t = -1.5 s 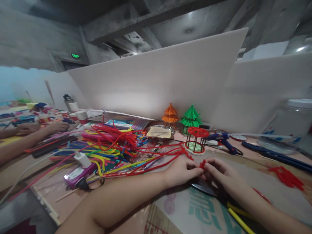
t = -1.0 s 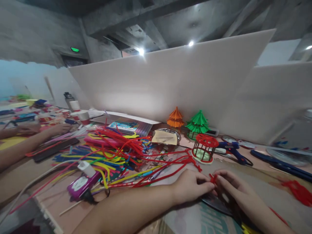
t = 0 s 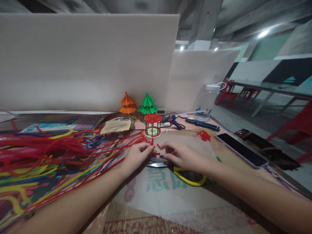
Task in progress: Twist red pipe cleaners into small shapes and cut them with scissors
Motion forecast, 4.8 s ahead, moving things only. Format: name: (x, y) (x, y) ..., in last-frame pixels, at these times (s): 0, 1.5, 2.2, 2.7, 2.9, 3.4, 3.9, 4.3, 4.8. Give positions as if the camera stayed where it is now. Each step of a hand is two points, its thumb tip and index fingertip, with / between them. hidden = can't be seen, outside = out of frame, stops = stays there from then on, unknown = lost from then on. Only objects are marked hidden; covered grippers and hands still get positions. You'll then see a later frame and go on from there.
scissors with yellow and red handles: (175, 169) (175, 169) (175, 169) (175, 169) (175, 165) (191, 157) (186, 157) (184, 160) (184, 160)
short red pipe cleaner piece: (152, 142) (154, 146) (156, 145) (152, 142) (152, 141) (154, 144) (157, 148) (158, 150) (159, 150)
left hand: (154, 147)/(155, 152) (156, 151)/(157, 153) (159, 151)/(160, 155) (156, 146)/(157, 148) (156, 146)/(156, 148) (157, 148)/(158, 151) (159, 153)/(161, 157) stops
right hand: (164, 156)/(161, 150) (156, 161)/(159, 153) (157, 161)/(159, 152) unknown

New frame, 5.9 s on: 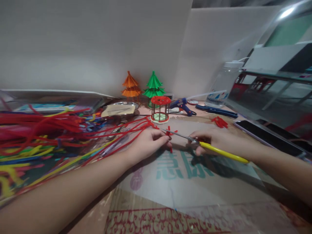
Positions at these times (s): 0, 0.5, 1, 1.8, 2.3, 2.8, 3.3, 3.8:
scissors with yellow and red handles: (202, 144) (198, 146) (194, 148) stops
short red pipe cleaner piece: (169, 131) (159, 123) (156, 122) (148, 116) (151, 117) (157, 121) (160, 124) hidden
left hand: (173, 138)/(173, 145) (161, 124)/(163, 130) (161, 122)/(160, 129) (152, 117)/(153, 121) (156, 119)/(155, 124) (160, 123)/(163, 129) (164, 129)/(166, 132) (160, 125)/(163, 125)

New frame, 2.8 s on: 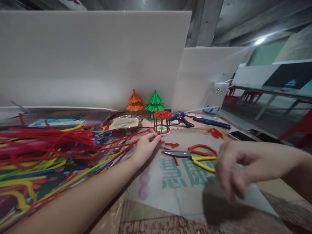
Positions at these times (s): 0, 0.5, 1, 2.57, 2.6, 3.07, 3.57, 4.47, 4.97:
scissors with yellow and red handles: (192, 156) (192, 156) (192, 156) (202, 148) (201, 148) (201, 144) stops
pile of cut red pipe cleaner bits: (172, 145) (172, 145) (172, 145) (172, 145) (172, 145) (167, 146) (166, 145) (163, 148) (163, 148)
left hand: (162, 136)/(164, 141) (165, 141)/(167, 144) (162, 137)/(164, 137) (128, 139)/(125, 139) (129, 138)/(125, 138) (148, 136)/(148, 132) (144, 136)/(150, 133) (155, 143)/(157, 142) (150, 127)/(151, 127)
right hand: (231, 186)/(228, 202) (164, 139)/(161, 140) (173, 131)/(174, 136) (188, 140)/(190, 140) (188, 140)/(190, 140) (170, 154)/(164, 140) (170, 154)/(165, 141) stops

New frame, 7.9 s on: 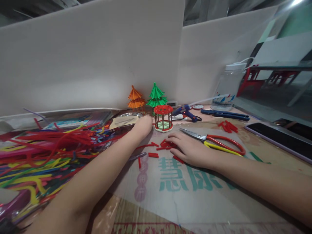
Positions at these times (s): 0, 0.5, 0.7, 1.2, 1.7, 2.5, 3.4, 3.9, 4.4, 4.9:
long red pipe cleaner: hidden hidden hidden hidden hidden hidden (133, 142) (137, 120) (118, 95) (127, 93)
pile of cut red pipe cleaner bits: (165, 145) (165, 145) (165, 145) (165, 145) (165, 145) (168, 146) (169, 150) (172, 150) stops
left hand: (150, 124)/(151, 124) (150, 142)/(148, 138) (142, 154)/(142, 145) (130, 156)/(130, 156) (123, 143)/(121, 143) (159, 163)/(162, 148) (137, 141)/(137, 142) (143, 123)/(144, 123) (159, 118)/(164, 119) (165, 137)/(173, 136)
right hand: (171, 150)/(164, 143) (172, 141)/(167, 137) (172, 140)/(168, 136) (171, 147)/(167, 137) (172, 149)/(167, 139) (175, 130)/(168, 130) (178, 140)/(176, 139) unknown

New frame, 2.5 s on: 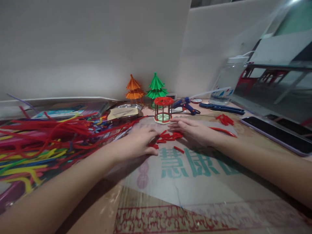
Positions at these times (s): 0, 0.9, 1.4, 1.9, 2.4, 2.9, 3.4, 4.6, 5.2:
long red pipe cleaner: hidden (133, 133) (139, 110) (121, 78) (131, 77) (151, 65) (229, 62) (190, 69) (211, 66)
pile of cut red pipe cleaner bits: (168, 137) (169, 141) (178, 140) stops
left hand: (160, 153)/(162, 139) (137, 132)/(136, 133) (146, 113)/(146, 113) (165, 106)/(170, 108) (170, 126)/(178, 125) (173, 132)/(180, 132) unknown
right hand: (177, 121)/(169, 121) (178, 131)/(176, 130) unknown

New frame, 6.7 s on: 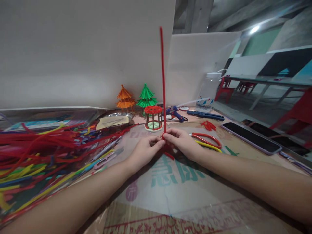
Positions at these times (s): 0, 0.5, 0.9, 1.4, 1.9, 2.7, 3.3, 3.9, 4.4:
long red pipe cleaner: (164, 84) (190, 87) (201, 96) (200, 94) (175, 75) (193, 85) (192, 78) (182, 74) (219, 89)
left hand: (166, 142)/(166, 148) (167, 140)/(168, 146) (171, 148)/(167, 154) (166, 142)/(166, 143) (165, 142)/(162, 151) (166, 142)/(165, 150) (166, 141)/(165, 149) (165, 141)/(166, 148) (167, 144)/(165, 152)
right hand: (162, 135)/(163, 138) (162, 138)/(164, 140) (168, 128)/(169, 135) (163, 136)/(163, 139) (185, 113)/(187, 116) (171, 113)/(173, 114) (176, 118)/(179, 116) (168, 128)/(165, 133) (163, 138)/(162, 141)

